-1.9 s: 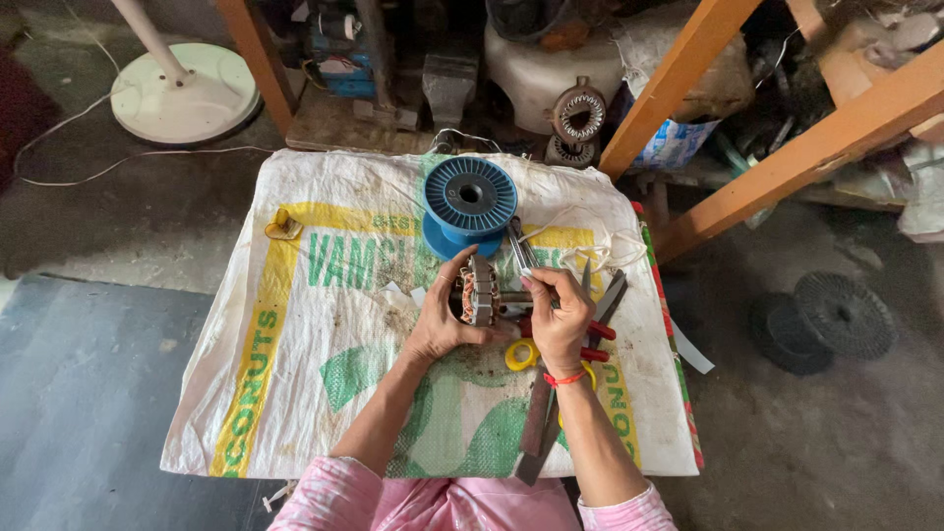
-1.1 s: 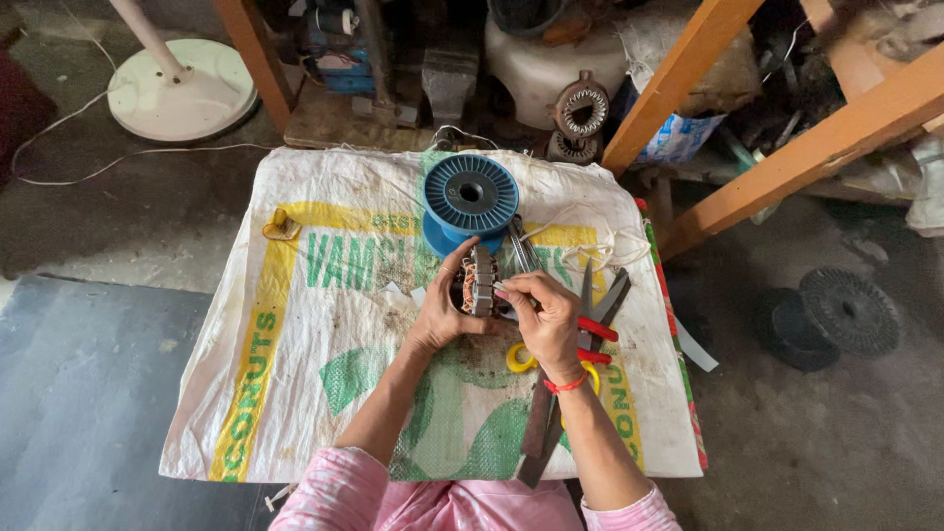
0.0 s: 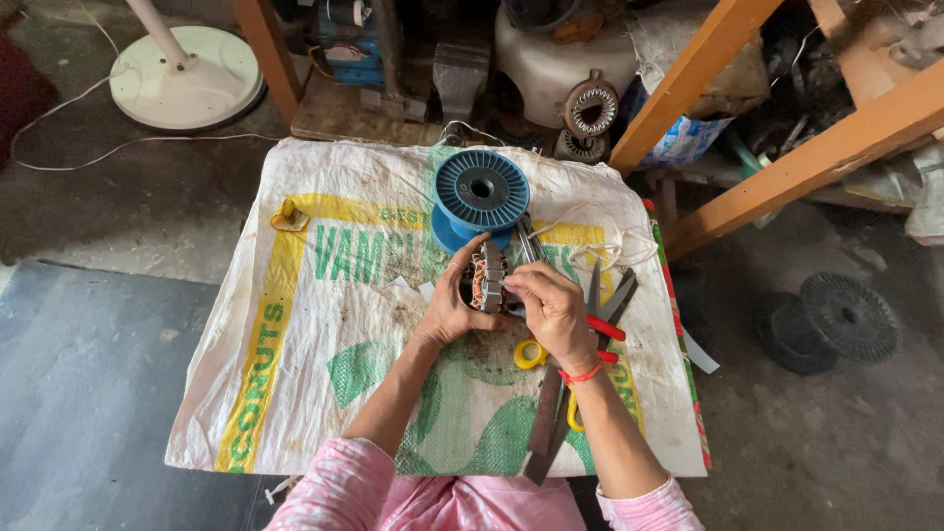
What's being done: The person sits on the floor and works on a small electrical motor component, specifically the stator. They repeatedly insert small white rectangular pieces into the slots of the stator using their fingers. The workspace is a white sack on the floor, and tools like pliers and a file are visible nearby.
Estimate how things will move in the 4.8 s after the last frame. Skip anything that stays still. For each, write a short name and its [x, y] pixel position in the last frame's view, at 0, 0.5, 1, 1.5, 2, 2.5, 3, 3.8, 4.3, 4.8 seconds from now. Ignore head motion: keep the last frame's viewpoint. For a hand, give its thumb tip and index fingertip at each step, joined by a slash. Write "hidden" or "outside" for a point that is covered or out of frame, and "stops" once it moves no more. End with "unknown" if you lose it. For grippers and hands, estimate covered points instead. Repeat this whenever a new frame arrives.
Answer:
right hand: [515, 283]/[509, 278] [510, 277]/[512, 277] [512, 282]/[511, 276] [510, 285]/[513, 274] [511, 306]/[518, 276] [493, 324]/[515, 278] [488, 323]/[507, 278] stops

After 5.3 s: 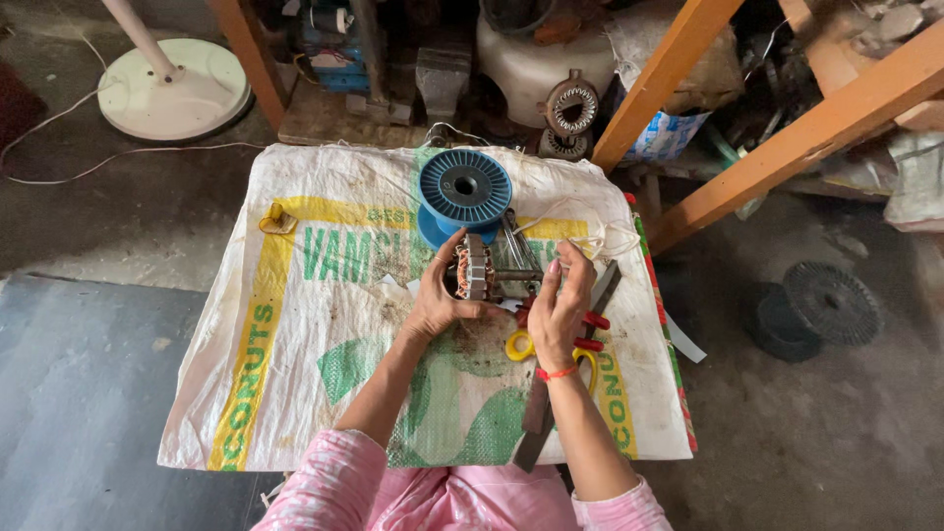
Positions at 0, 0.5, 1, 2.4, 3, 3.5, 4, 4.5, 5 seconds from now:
right hand: [555, 266]/[562, 248] [527, 287]/[533, 256] [526, 279]/[534, 249] [506, 285]/[510, 256] [529, 277]/[527, 258] [534, 274]/[531, 259] [532, 272]/[534, 251] [531, 271]/[543, 245] [530, 272]/[543, 245]

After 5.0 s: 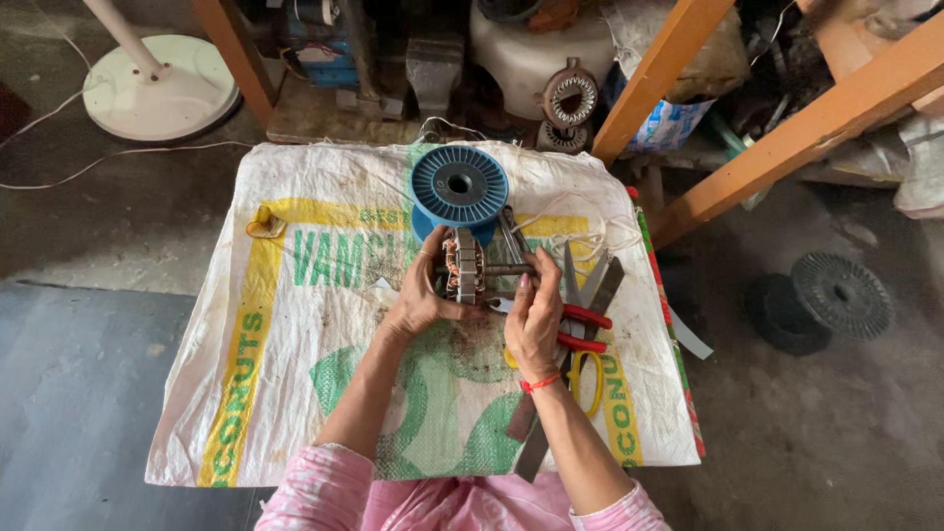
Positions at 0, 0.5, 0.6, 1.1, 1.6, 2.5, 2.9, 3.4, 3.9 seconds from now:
left hand: [479, 317]/[447, 221] [476, 315]/[450, 226] [475, 316]/[450, 226] [472, 313]/[450, 226] [460, 319]/[410, 235] [421, 312]/[402, 290] [417, 309]/[401, 291] [435, 321]/[429, 296] [441, 329]/[435, 306]
right hand: [527, 276]/[540, 247] [526, 275]/[538, 247] [525, 275]/[538, 247] [525, 276]/[539, 248] [525, 277]/[539, 252] [521, 278]/[536, 254] [521, 286]/[535, 261] [452, 328]/[447, 311] [449, 330]/[444, 315]

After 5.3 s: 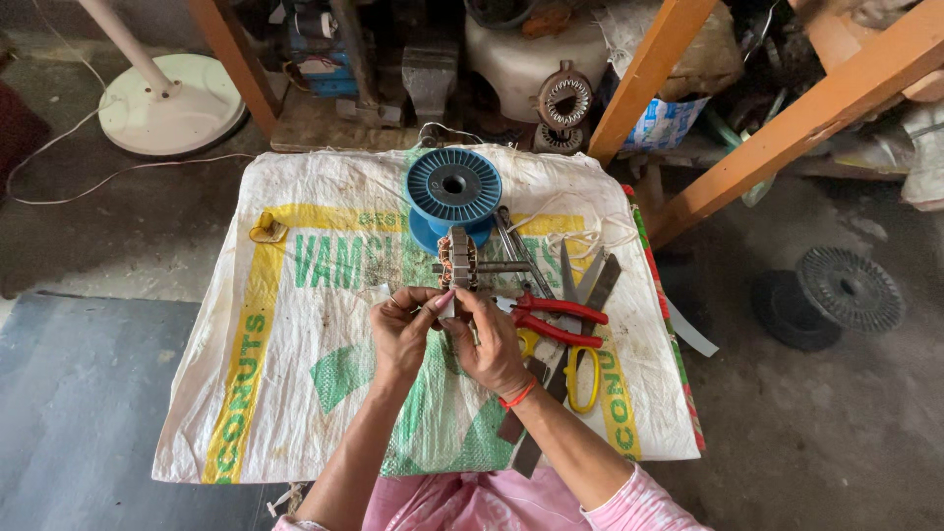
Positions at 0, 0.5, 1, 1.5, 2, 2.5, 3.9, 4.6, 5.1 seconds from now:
small white insulation piece: [447, 307] [454, 308] [452, 305] [462, 302] [460, 306] [457, 302] [475, 244] [468, 257] [465, 259]
left hand: [443, 299]/[443, 296] [448, 306]/[450, 298] [444, 295]/[447, 295] [450, 311]/[453, 299] [447, 305]/[451, 301] [447, 296]/[445, 295] [483, 302]/[431, 231] [474, 306]/[439, 227] [473, 305]/[440, 228]
right hand: [449, 317]/[457, 286] [456, 314]/[456, 283] [456, 311]/[456, 298] [463, 308]/[462, 297] [457, 312]/[459, 301] [451, 309]/[453, 293] [479, 246]/[485, 242] [471, 256]/[475, 253] [469, 257]/[471, 255]

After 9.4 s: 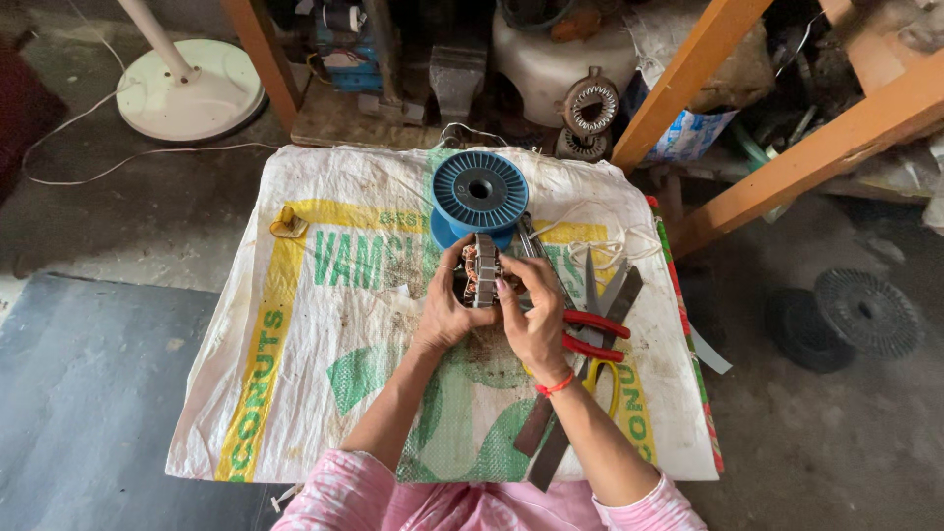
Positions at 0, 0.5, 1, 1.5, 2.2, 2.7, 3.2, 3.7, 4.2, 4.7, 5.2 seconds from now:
left hand: [499, 308]/[470, 235] [498, 302]/[469, 236] [502, 307]/[468, 236] [500, 303]/[468, 235] [502, 303]/[468, 233] [504, 304]/[467, 233] [502, 303]/[468, 233] [503, 305]/[468, 234] [491, 290]/[469, 236] [490, 288]/[469, 237] [501, 305]/[469, 235]
right hand: [501, 279]/[503, 259] [472, 303]/[498, 264] [471, 298]/[495, 264] [472, 296]/[494, 267] [468, 296]/[500, 261] [470, 295]/[495, 266] [471, 295]/[496, 266] [468, 298]/[504, 259] [473, 293]/[480, 259] [474, 292]/[475, 263] [469, 292]/[500, 256]

